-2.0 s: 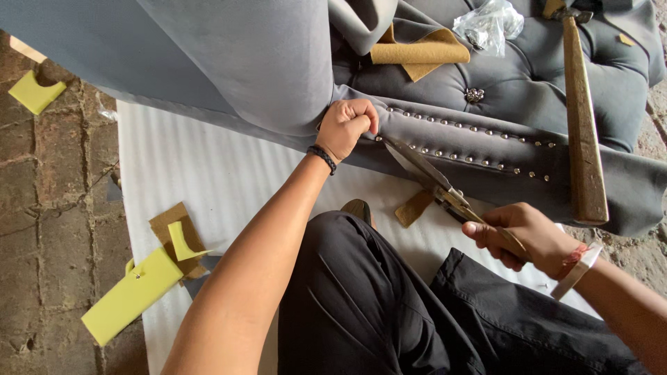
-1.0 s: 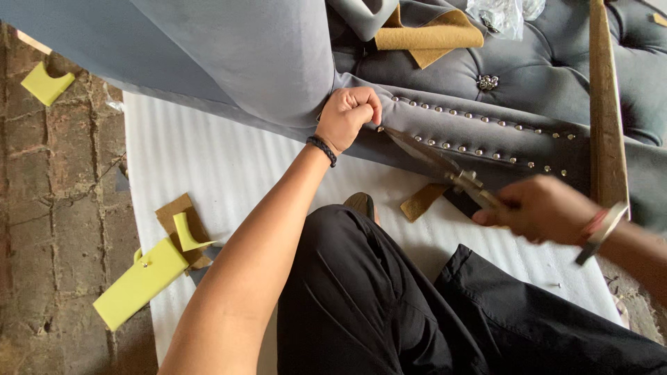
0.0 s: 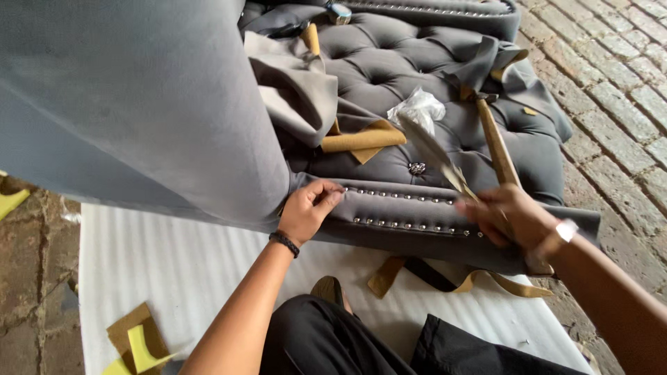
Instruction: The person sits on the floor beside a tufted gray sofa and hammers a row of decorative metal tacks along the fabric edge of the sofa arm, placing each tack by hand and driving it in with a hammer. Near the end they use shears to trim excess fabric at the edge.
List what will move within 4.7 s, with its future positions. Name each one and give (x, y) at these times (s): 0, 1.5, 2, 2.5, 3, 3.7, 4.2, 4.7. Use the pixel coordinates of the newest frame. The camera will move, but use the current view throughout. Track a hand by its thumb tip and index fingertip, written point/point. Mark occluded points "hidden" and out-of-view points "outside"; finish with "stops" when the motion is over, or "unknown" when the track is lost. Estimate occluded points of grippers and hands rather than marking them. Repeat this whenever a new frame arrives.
large brass-handled shears: (450, 172) (459, 128) stops
left hand: (338, 194)/(341, 194) (293, 220)/(293, 224) (296, 228)/(293, 230) (312, 188)/(317, 202) (302, 184)/(308, 187) (299, 184)/(293, 186) (297, 183)/(295, 190) (309, 183)/(291, 175)
right hand: (456, 201)/(477, 225) (370, 182)/(367, 165) (316, 187)/(301, 173) (326, 169)/(315, 159) (310, 152)/(314, 153) (305, 152)/(307, 146) (307, 161)/(305, 151) (318, 164)/(305, 156)

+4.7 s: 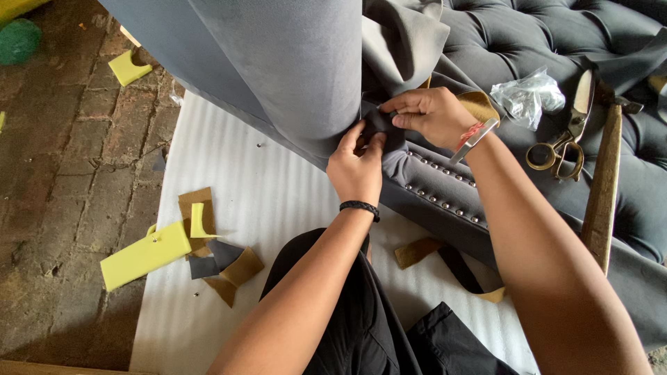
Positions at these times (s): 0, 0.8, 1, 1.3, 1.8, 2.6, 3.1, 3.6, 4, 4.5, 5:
left hand: (379, 138)/(364, 124) (366, 144)/(361, 158) (365, 142)/(361, 155) (363, 144)/(359, 159) (363, 144)/(363, 156) (354, 143)/(344, 164) (343, 152)/(335, 159) (354, 156)/(365, 139) (357, 154)/(364, 142) (339, 181)/(350, 161) (335, 179)/(356, 139)
right hand: (395, 123)/(385, 110) (373, 129)/(372, 115) (372, 127)/(379, 109) (371, 127)/(380, 111) (369, 124)/(376, 106) (366, 126)/(369, 114) (356, 143)/(358, 127) (365, 156)/(362, 124) (366, 163)/(363, 126) (356, 158)/(363, 142) (346, 180)/(363, 133)

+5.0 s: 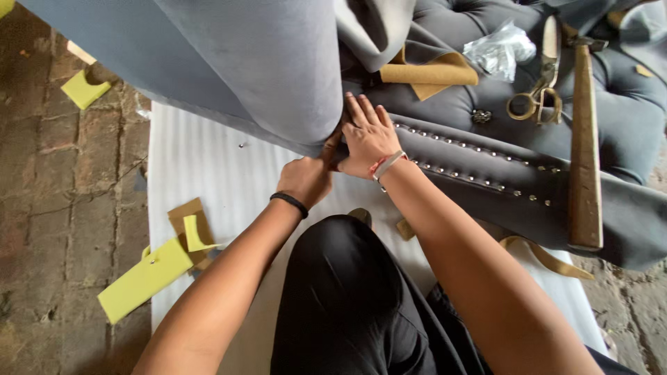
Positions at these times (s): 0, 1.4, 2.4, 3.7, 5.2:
small metal tack: hidden hidden (489, 123) (361, 126) hidden
left hand: (323, 168)/(338, 123) (334, 172)/(346, 133) (329, 175)/(340, 136) (337, 174)/(348, 134) (333, 162)/(333, 151)
right hand: (334, 166)/(343, 116) (500, 102)/(509, 105) (494, 131)/(497, 119) (366, 130)/(364, 126) (353, 133)/(368, 137)

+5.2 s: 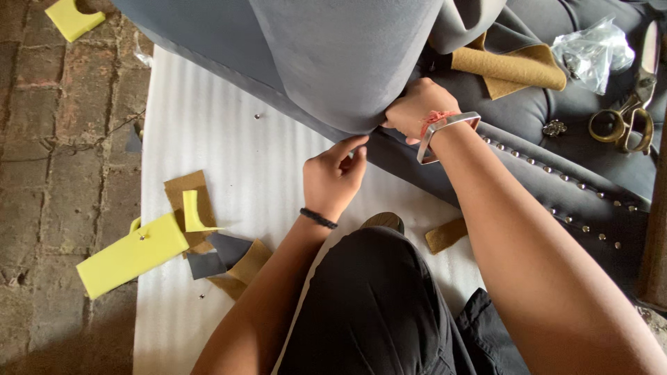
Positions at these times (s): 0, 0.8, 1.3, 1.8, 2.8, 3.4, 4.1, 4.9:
wooden-handled hammer: (660, 203) (660, 203) (660, 203) (660, 203) (660, 203) (660, 203) (646, 167) (424, 196)
left hand: (360, 151)/(362, 138) (366, 143)/(365, 138) (360, 152)/(360, 144) (364, 162)/(365, 155) (378, 142)/(376, 134) (381, 132)/(372, 126) (358, 121)/(354, 117) (334, 105)/(335, 105)
right hand: (385, 120)/(401, 127) (395, 128)/(396, 129) (392, 121)/(393, 113) (392, 126)/(397, 124) (394, 133)/(393, 124) (397, 127)/(389, 124) (584, 198)/(606, 198) (421, 234)/(427, 241)

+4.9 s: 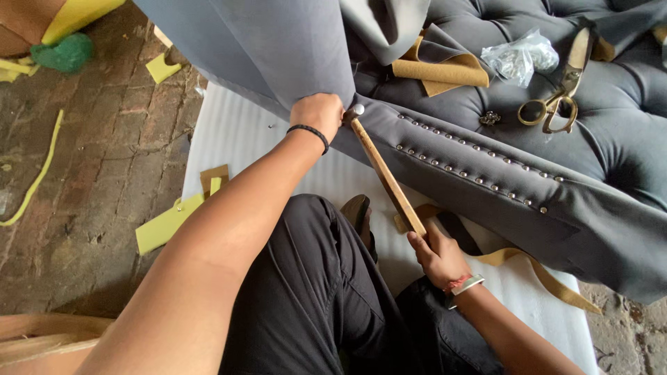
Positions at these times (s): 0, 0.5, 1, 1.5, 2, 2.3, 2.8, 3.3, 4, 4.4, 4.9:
wooden-handled hammer: (391, 182) (382, 178) (387, 176) (394, 176) (392, 177) (397, 172) (394, 174) (395, 174) (400, 173) (397, 174) (406, 169)
left hand: (334, 119)/(335, 120) (334, 117)/(329, 118) (332, 123)/(338, 114) (328, 152)/(356, 117) (327, 159)/(352, 117) (329, 166)/(350, 116) (325, 168)/(348, 117) (325, 168)/(347, 118) (328, 168)/(345, 121) (340, 182)/(344, 170) (345, 183)/(351, 174)
right hand: (410, 232)/(420, 242) (400, 225)/(412, 233) (404, 223)/(413, 236) (413, 225)/(423, 240) (414, 229)/(422, 242) (417, 226)/(426, 243) (419, 227)/(433, 243) (421, 228)/(436, 240) (423, 232)/(437, 244) (422, 235)/(435, 247) (428, 230)/(436, 244)

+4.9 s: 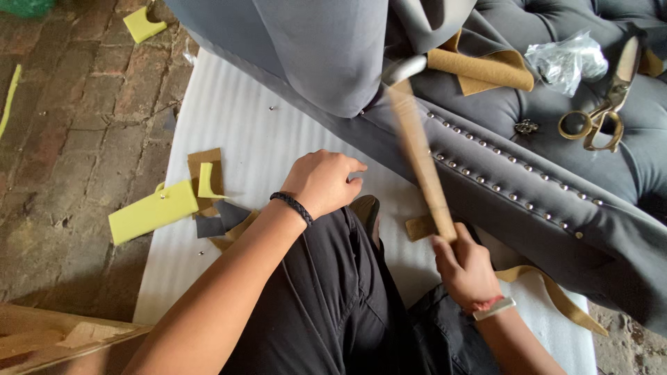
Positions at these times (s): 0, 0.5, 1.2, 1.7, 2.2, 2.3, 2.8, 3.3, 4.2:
wooden-handled hammer: (425, 172) (444, 161) (406, 179) (463, 169) (530, 228) (528, 230) (526, 215) (583, 204) (544, 216)
left hand: (354, 181)/(360, 170) (355, 181)/(361, 171) (357, 183)/(362, 173) (376, 138)/(385, 117) (388, 128)/(396, 124) (391, 126)/(394, 125) (385, 155)/(416, 121) (397, 145)/(405, 136) (497, 123)/(504, 121)
right hand: (436, 236)/(442, 250) (444, 230)/(442, 245) (428, 239)/(442, 254) (465, 239)/(469, 257) (502, 275)/(497, 287) (500, 275)/(495, 288) (491, 270)/(493, 282) (516, 272)/(525, 263) (493, 261)/(493, 258)

